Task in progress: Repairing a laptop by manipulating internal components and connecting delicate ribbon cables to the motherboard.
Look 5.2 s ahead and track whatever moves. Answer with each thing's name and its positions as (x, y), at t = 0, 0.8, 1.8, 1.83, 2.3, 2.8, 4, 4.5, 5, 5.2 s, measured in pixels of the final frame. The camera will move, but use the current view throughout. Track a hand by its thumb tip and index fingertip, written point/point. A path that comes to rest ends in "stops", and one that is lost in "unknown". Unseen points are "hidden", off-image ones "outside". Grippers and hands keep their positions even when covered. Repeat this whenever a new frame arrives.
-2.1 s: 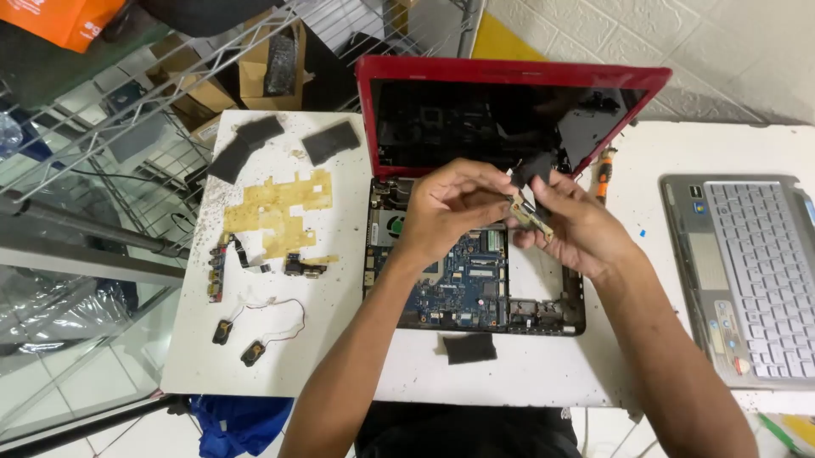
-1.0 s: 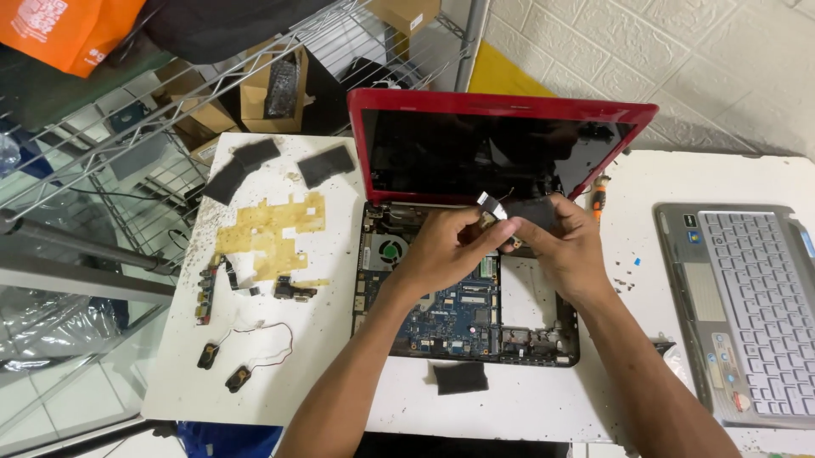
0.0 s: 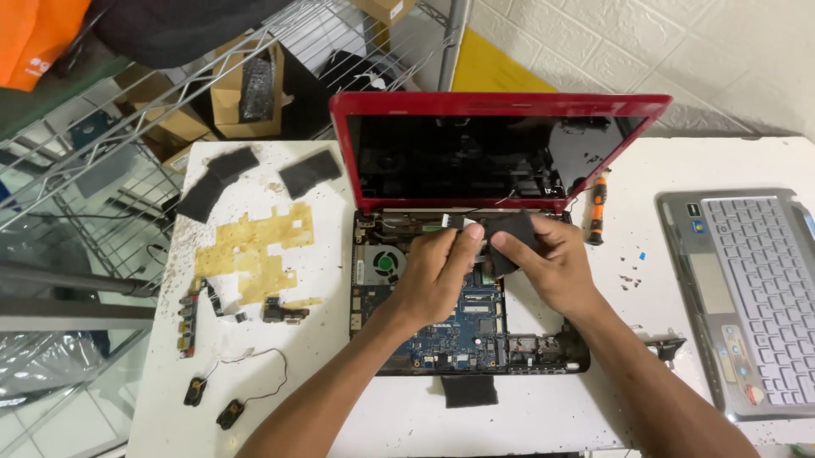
small circuit board with ribbon cable: (466, 232) (471, 235) (469, 244) (468, 243) (467, 240) (473, 254) (479, 264) (470, 243) stops
black foam pad: (512, 240) (526, 241) (505, 257) (507, 258) (509, 268) (516, 274) (518, 276) (512, 259) stops
left hand: (475, 228)/(474, 269) (477, 234)/(478, 278) (480, 245)/(484, 279) (479, 245)/(481, 281) (476, 241)/(472, 284) (480, 254)/(476, 298) (502, 268)/(483, 286) (482, 249)/(490, 241) (483, 247)/(484, 258) (484, 250)/(482, 260)
right hand: (493, 237)/(490, 244) (499, 248)/(495, 240) (487, 257)/(496, 294) (488, 259)/(494, 295) (486, 273)/(477, 296) (486, 274)/(497, 312) (486, 278)/(527, 305) (496, 251)/(524, 292) (488, 242)/(506, 294) (491, 249)/(511, 293)

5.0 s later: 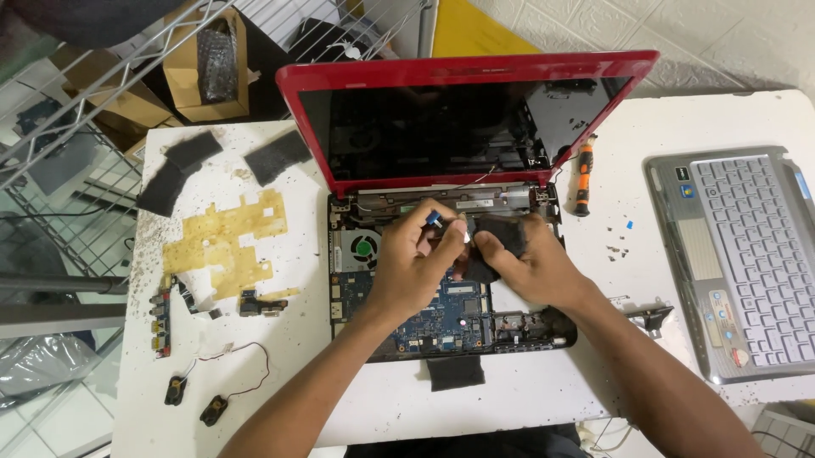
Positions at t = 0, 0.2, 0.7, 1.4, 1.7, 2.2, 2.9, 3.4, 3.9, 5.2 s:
small circuit board with ribbon cable: (446, 226) (446, 226) (445, 220) (446, 222) (452, 223) (450, 224) (455, 229) (445, 221) (464, 304) (482, 364)
black foam pad: (494, 244) (492, 244) (510, 231) (487, 228) (495, 223) (490, 228) (495, 252) (552, 182) (605, 191) (509, 317)
left hand: (461, 229)/(463, 241) (462, 233)/(461, 243) (463, 228)/(457, 232) (460, 215)/(461, 230) (465, 219)/(465, 233) (462, 223)/(461, 235) (464, 224)/(467, 239) (457, 224)/(464, 225) (484, 316)/(485, 301) (485, 372)/(485, 377)
right hand: (466, 225)/(487, 279) (469, 232)/(492, 277) (496, 232)/(493, 226) (471, 232)/(475, 222) (476, 223)/(485, 215) (476, 229)/(490, 221) (476, 262)/(485, 252) (542, 179)/(540, 170) (575, 204)/(562, 198) (483, 339)/(494, 357)

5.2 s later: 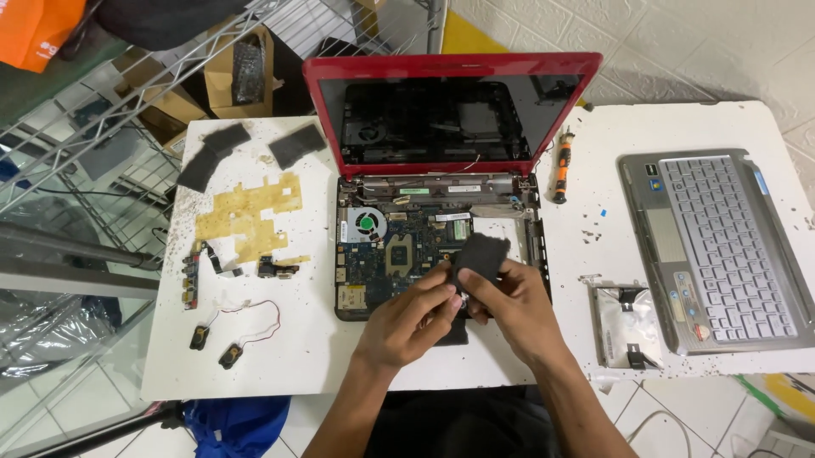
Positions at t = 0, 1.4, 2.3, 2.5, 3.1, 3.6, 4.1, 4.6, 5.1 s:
small circuit board with ribbon cable: (453, 293) (438, 287) (428, 291) (435, 289) (431, 291) (433, 297) (438, 302) stops
black foam pad: (479, 261) (476, 266) (461, 274) (464, 256) (462, 261) (463, 284) (467, 282) (469, 295) (484, 277)
left hand: (455, 297)/(456, 304) (443, 289)/(437, 308) (431, 290)/(421, 309) (445, 297)/(427, 318) (438, 296)/(423, 318) (424, 286)/(427, 304) (431, 296)/(436, 311) (429, 295)/(431, 317) (434, 299)/(429, 325)
right hand: (457, 279)/(466, 293) (454, 270)/(464, 297) (438, 283)/(441, 296) (443, 263)/(485, 301) (438, 270)/(477, 300) (440, 291)/(462, 311) (441, 297)/(433, 287) (437, 313)/(433, 260) (465, 272)/(460, 261)

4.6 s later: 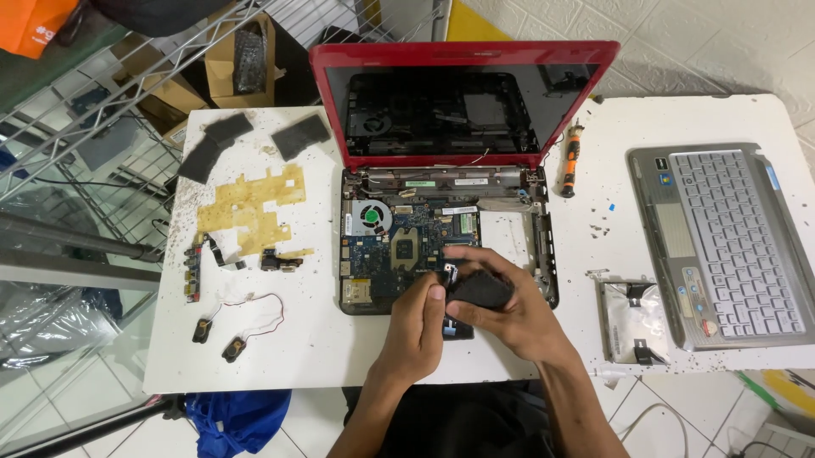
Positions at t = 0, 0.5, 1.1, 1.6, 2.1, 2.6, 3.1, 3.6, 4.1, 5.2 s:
small circuit board with ribbon cable: (450, 293) (452, 298) (457, 304) (459, 304) (464, 304) (459, 313) (460, 315) (461, 314) stops
black foam pad: (481, 291) (497, 273) (495, 274) (504, 252) (492, 262) (481, 284) (477, 287) (480, 285) (489, 278) (489, 278)
left hand: (440, 291)/(441, 312) (445, 295)/(439, 321) (448, 302)/(442, 323) (452, 304)/(441, 326) (455, 305)/(447, 327) (455, 304)/(445, 326) (455, 306)/(446, 326) (456, 306)/(454, 322) (454, 306)/(445, 327) (454, 307)/(445, 328)
right hand: (448, 309)/(444, 255) (477, 267)/(471, 256) (491, 253)/(465, 258) (494, 259)/(501, 230) (488, 269)/(481, 246) (490, 279)/(459, 286) (495, 283)/(457, 289) (506, 280)/(460, 291) (506, 269)/(469, 283) (498, 272)/(471, 279)

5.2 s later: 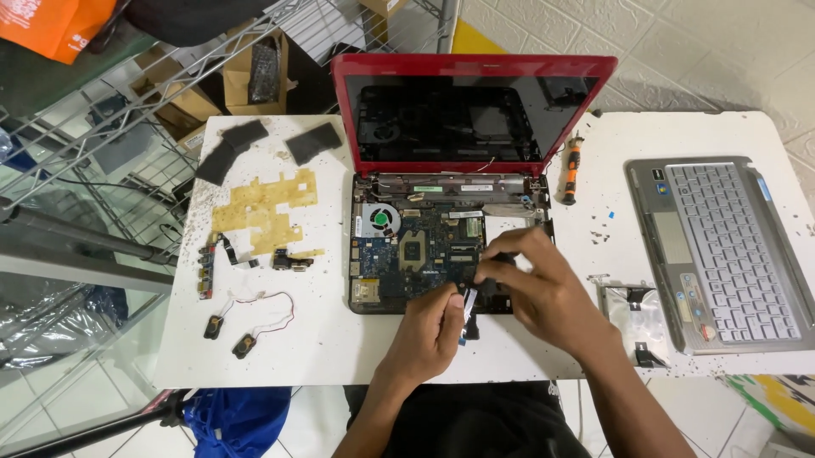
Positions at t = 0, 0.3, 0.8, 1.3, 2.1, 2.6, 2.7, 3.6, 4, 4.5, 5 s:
small circuit board with ribbon cable: (469, 305) (468, 308) (472, 306) (470, 314) (464, 317) (465, 318) (463, 302) (450, 309) (454, 307) (452, 314) (447, 312)
black foam pad: (495, 275) (494, 278) (499, 267) (488, 282) (484, 291) (481, 295) (483, 287) (468, 289) (477, 296) (467, 298) (469, 291)
left hand: (461, 303)/(452, 324) (462, 303)/(452, 324) (465, 306)/(454, 328) (464, 307)/(457, 328) (458, 305)/(459, 321) (458, 304)/(452, 325) (468, 317)/(468, 315) (456, 303)/(449, 311) (463, 308)/(457, 309) (469, 310)/(451, 318) (462, 300)/(458, 314)
right hand: (505, 269)/(479, 275) (506, 265)/(477, 277) (523, 262)/(483, 268) (506, 271)/(473, 290) (506, 287)/(466, 297) (485, 288)/(466, 288) (492, 285)/(473, 278) (476, 302)/(473, 286) (478, 302)/(468, 291) (473, 317)/(465, 302) (477, 299)/(462, 300)

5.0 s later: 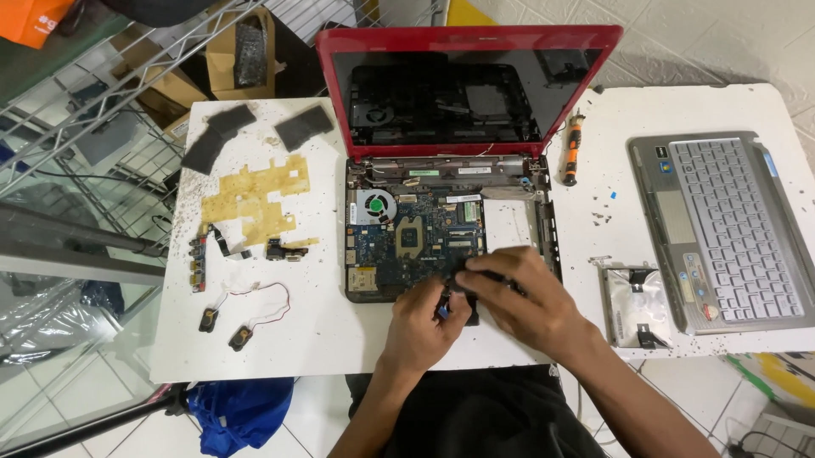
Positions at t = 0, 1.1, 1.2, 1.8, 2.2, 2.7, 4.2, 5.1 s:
small circuit board with ribbon cable: (444, 300) (449, 296) (446, 304) (447, 308) (449, 298) (447, 295) (449, 290) (454, 287)
black foam pad: (466, 279) (472, 274) (467, 278) (462, 279) (474, 266) (473, 272) (489, 301) (480, 269)
left hand: (460, 287)/(456, 302) (460, 291)/(453, 305) (456, 297)/(449, 307) (458, 296)/(450, 310) (462, 294)/(453, 310) (460, 294)/(442, 313) (443, 285)/(448, 303) (446, 283)/(453, 310)
right hand: (474, 286)/(459, 288) (473, 287)/(464, 284) (462, 299)/(456, 301) (468, 302)/(460, 300) (478, 271)/(468, 270) (470, 285)/(467, 272) (477, 311)/(471, 301) (460, 275)/(476, 281)

